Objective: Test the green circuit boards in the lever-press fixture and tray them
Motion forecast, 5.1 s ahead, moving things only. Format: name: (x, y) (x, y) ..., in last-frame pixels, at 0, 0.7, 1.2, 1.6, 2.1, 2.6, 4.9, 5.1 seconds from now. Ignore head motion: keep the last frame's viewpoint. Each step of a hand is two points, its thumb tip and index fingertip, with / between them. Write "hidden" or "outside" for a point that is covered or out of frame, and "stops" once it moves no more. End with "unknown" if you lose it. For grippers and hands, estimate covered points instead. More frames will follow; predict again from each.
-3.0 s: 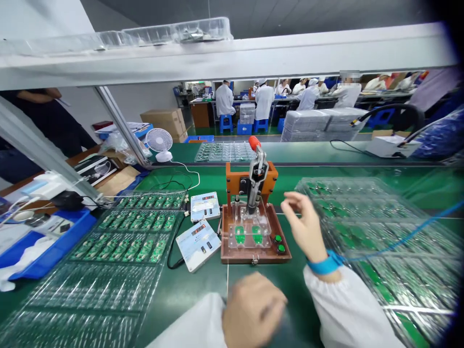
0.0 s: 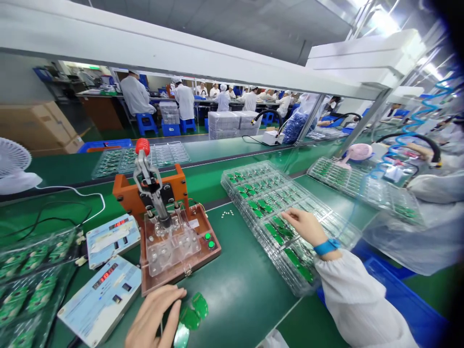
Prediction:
red-handled press lever: (143, 147) (143, 147) (143, 147) (143, 147) (143, 147) (143, 147) (156, 216) (157, 214)
green circuit board: (181, 335) (177, 345) (176, 347) outside (157, 265) (161, 260) (156, 261) (156, 261)
green circuit board: (200, 305) (200, 308) (204, 298) (188, 242) (187, 245) (187, 246) (169, 255) (169, 255)
left hand: (174, 306)/(182, 297) outside/(185, 344) outside outside (163, 268)/(162, 261) (167, 261)/(167, 258) outside/(226, 340) outside/(185, 347)
right hand: (282, 211)/(286, 222) (205, 326)/(196, 314) (207, 311)/(202, 298) (186, 253)/(185, 244) (188, 259)/(184, 249) (189, 259)/(183, 249) (165, 245)/(138, 245) (165, 245)/(140, 245)

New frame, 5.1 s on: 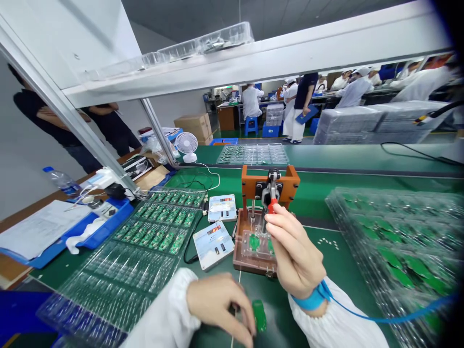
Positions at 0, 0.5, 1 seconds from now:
left hand: (260, 343)/(258, 334) (226, 251)/(226, 213) (225, 252)/(225, 213)

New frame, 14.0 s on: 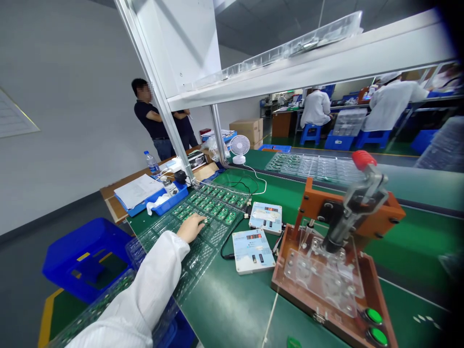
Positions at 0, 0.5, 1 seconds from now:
bunch of green circuit boards: (202, 222) (238, 258) outside
left hand: (203, 225)/(206, 219) (235, 261)/(242, 249) outside

